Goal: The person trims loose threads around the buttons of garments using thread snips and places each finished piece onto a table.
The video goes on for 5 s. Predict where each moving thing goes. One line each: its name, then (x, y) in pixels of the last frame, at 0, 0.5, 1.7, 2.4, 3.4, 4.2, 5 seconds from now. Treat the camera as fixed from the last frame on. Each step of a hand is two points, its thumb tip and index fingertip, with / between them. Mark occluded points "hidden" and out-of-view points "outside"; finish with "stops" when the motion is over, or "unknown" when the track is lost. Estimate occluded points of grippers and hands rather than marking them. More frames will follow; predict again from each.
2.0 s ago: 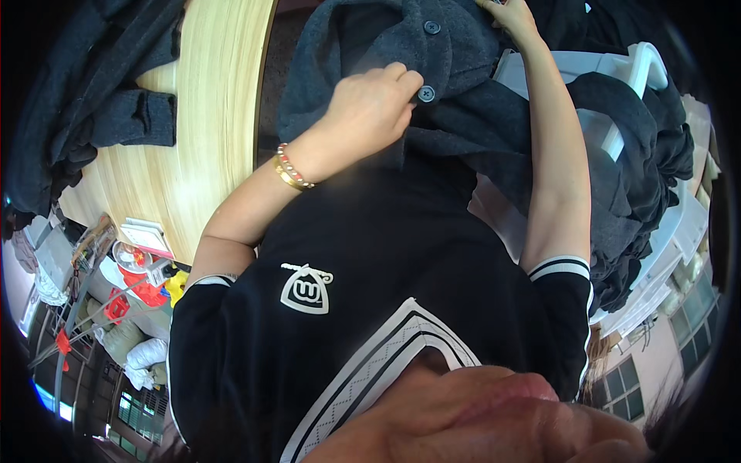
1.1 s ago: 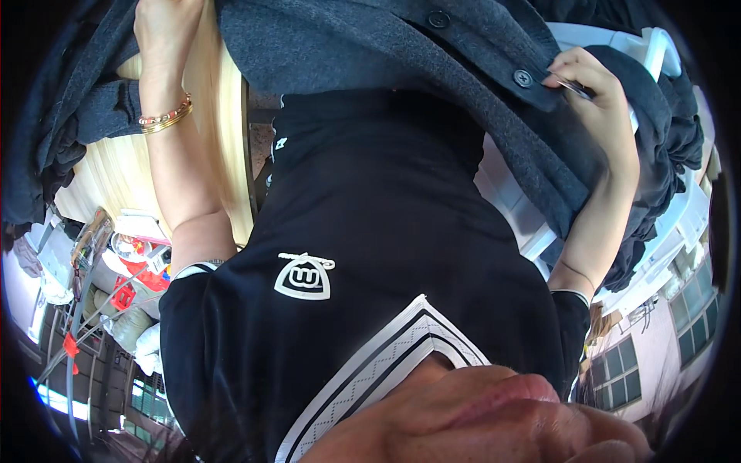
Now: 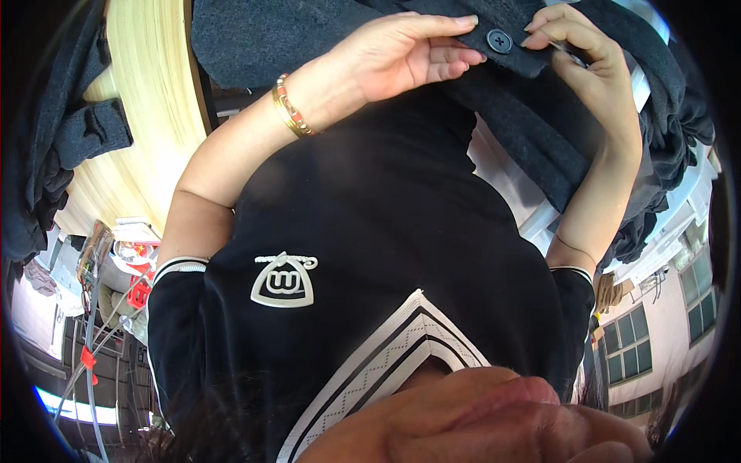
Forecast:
thread snips: (567, 51) (565, 27) (536, 12) (552, 10) (571, 12) (563, 29) (579, 46)
dark gray buttoned cardigan: (475, 75) (482, 45) (487, 50) (488, 53) (475, 42) (473, 50) (474, 44)
left hand: (460, 18)/(480, 37) outside outside outside outside outside outside
right hand: (559, 68)/(536, 47) (537, 20)/outside (528, 29)/outside (542, 16)/outside (548, 16)/outside (523, 26)/(533, 17) (544, 43)/(556, 29)

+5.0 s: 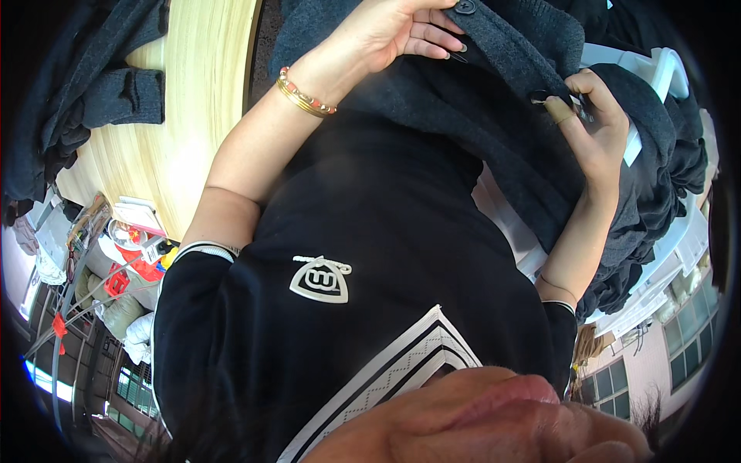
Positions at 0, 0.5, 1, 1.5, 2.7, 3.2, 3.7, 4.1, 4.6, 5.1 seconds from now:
thread snips: (581, 106) (595, 95) (608, 92) (606, 89) hidden hidden hidden (638, 212) (615, 237) (631, 249)
dark gray buttoned cardigan: (492, 98) (492, 98) (495, 98) (483, 90) (510, 121) (330, 33) hidden hidden hidden hidden
dark gray buttoned cardigan: hidden hidden hidden hidden hidden hidden hidden (646, 162) (648, 161) (501, 1)
left hand: outside/(445, 13) outside/(470, 11) (496, 40)/(501, 33) (499, 46)/(497, 37) (542, 68)/(560, 46) unknown
right hand: (553, 103)/(565, 91) (571, 87)/(577, 82) (587, 85)/(586, 75) (585, 80)/(585, 71) (684, 146)/(691, 124) unknown

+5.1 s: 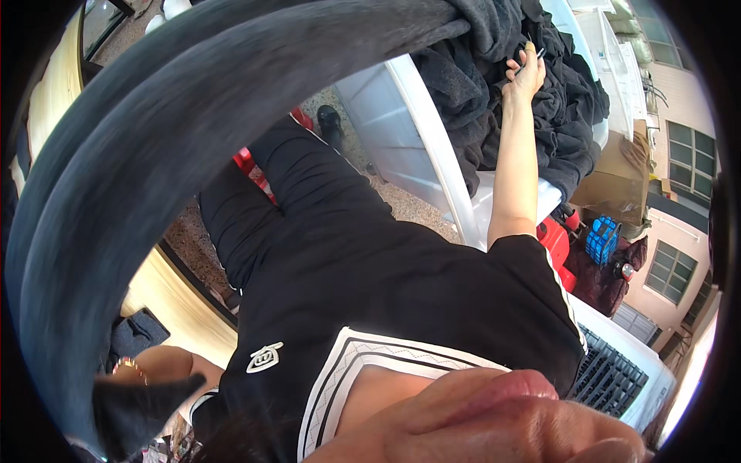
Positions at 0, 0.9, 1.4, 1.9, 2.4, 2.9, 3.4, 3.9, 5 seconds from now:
thread snips: (533, 58) (496, 23) hidden hidden hidden hidden (266, 228) (284, 208) (332, 133)
dark gray buttoned cardigan: (220, 104) (358, 56) (365, 51) (318, 67) (260, 122) (319, 117) (271, 130) (250, 133) (293, 153)
left hand: (61, 302)/(55, 281) (50, 265)/(42, 242) (462, 336)/(491, 289) (476, 320)/(501, 287) (206, 232)/(245, 213) (276, 79)/(293, 61) (242, 53)/(256, 48) (186, 139)/(199, 110) (264, 158)/(275, 152)
right hand: (527, 43)/(533, 50) (477, 14)/(486, 13) (449, 6)/outside outside (266, 153)/(265, 159) (271, 259)/(284, 264) (271, 259)/(290, 269) (279, 224)/(282, 223) (328, 141)/(316, 131)

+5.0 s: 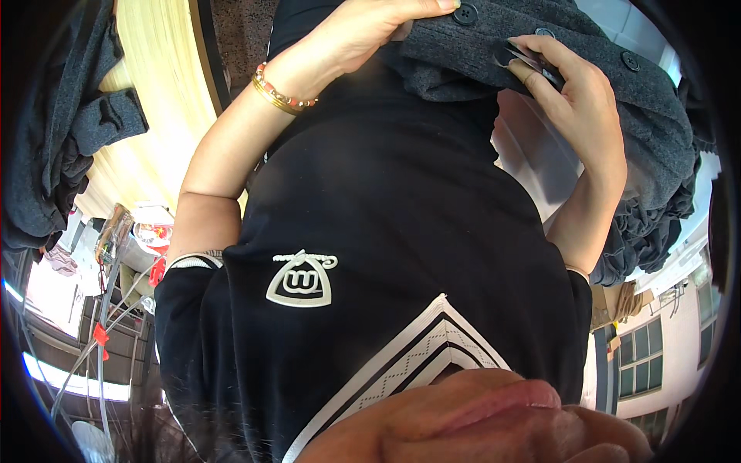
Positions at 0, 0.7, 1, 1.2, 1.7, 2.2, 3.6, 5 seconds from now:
thread snips: (536, 65) (570, 113) (591, 77) (596, 72) (590, 56) (588, 56) (639, 71) (636, 101)
dark gray buttoned cardigan: (509, 52) (555, 64) (542, 69) (535, 65) (529, 62) (524, 67) (555, 64) (577, 96)
left hand: (445, 4)/(460, 9) (500, 3)/(497, 22) (530, 42)/(523, 29) (526, 24)/(526, 28) (540, 24)/(552, 36) (546, 30)/(560, 43) (566, 11)/(587, 24) (592, 56)/(608, 66)
right hand: (526, 67)/(521, 42) (547, 114)/(542, 88) (570, 84)/(575, 52) (579, 75)/(585, 45) (583, 70)/(586, 37) (587, 69)/(590, 42) (621, 76)/(643, 52) (623, 107)/(637, 79)

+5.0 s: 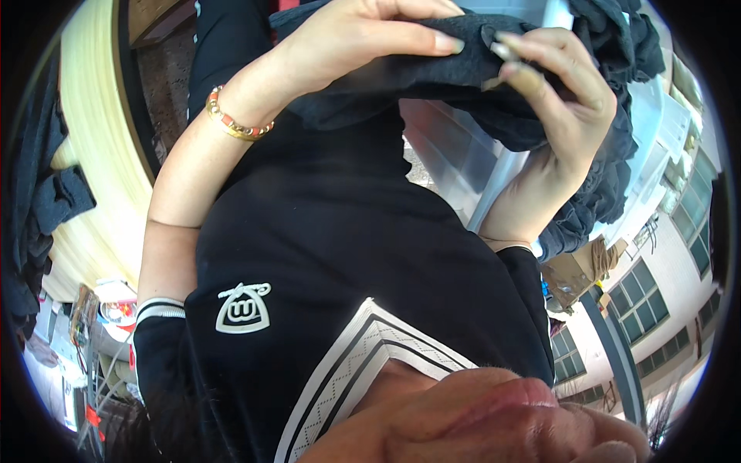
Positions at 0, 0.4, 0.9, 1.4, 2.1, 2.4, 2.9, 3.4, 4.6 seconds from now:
thread snips: (513, 56) (512, 229) (504, 212) (535, 37) (499, 28) (611, 69) (598, 45) (570, 23) hidden
dark gray buttoned cardigan: (446, 75) (501, 88) (495, 71) (426, 47) (430, 63) (469, 76) (466, 77) (414, 65) hidden
left hand: (453, 33)/(477, 36) (508, 51)/(496, 79) (514, 30)/(518, 49) outside (435, 21)/(459, 19) (403, 93)/(437, 87) (441, 129)/(405, 109) (455, 57)/(457, 66) unknown
right hand: (502, 67)/(508, 35) (557, 226)/(513, 203) (552, 212)/(506, 182) (513, 43)/(531, 9) (493, 45)/(500, 12) (626, 64)/(622, 39) (631, 52)/(617, 16) (578, 16)/outside (579, 24)/(581, 4)

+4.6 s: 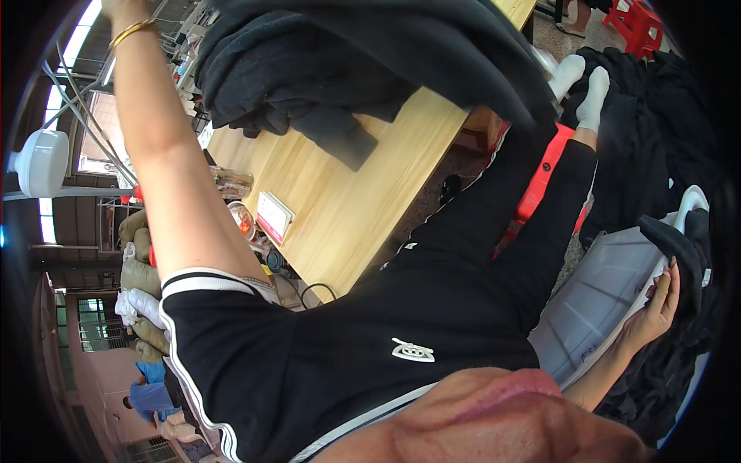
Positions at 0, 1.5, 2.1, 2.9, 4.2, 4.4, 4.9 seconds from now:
thread snips: hidden (682, 331) hidden hidden (566, 290) (544, 289) (591, 217)
dark gray buttoned cardigan: (388, 46) (400, 65) stops
dark gray buttoned cardigan: hidden (683, 285) (612, 285) (566, 262) (560, 240) (548, 238) (549, 243)
left hand: outside (498, 127)/(507, 124) (607, 258)/(619, 257) (406, 211)/(402, 206) (539, 126)/(564, 152) (546, 162)/(556, 168) (550, 183)/(559, 186)
right hand: (670, 277)/(677, 262) (673, 313)/(672, 315) (472, 300)/(516, 286) (697, 278)/(692, 286) (550, 305)/(553, 290) (536, 299)/(537, 295) (584, 227)/(585, 212)

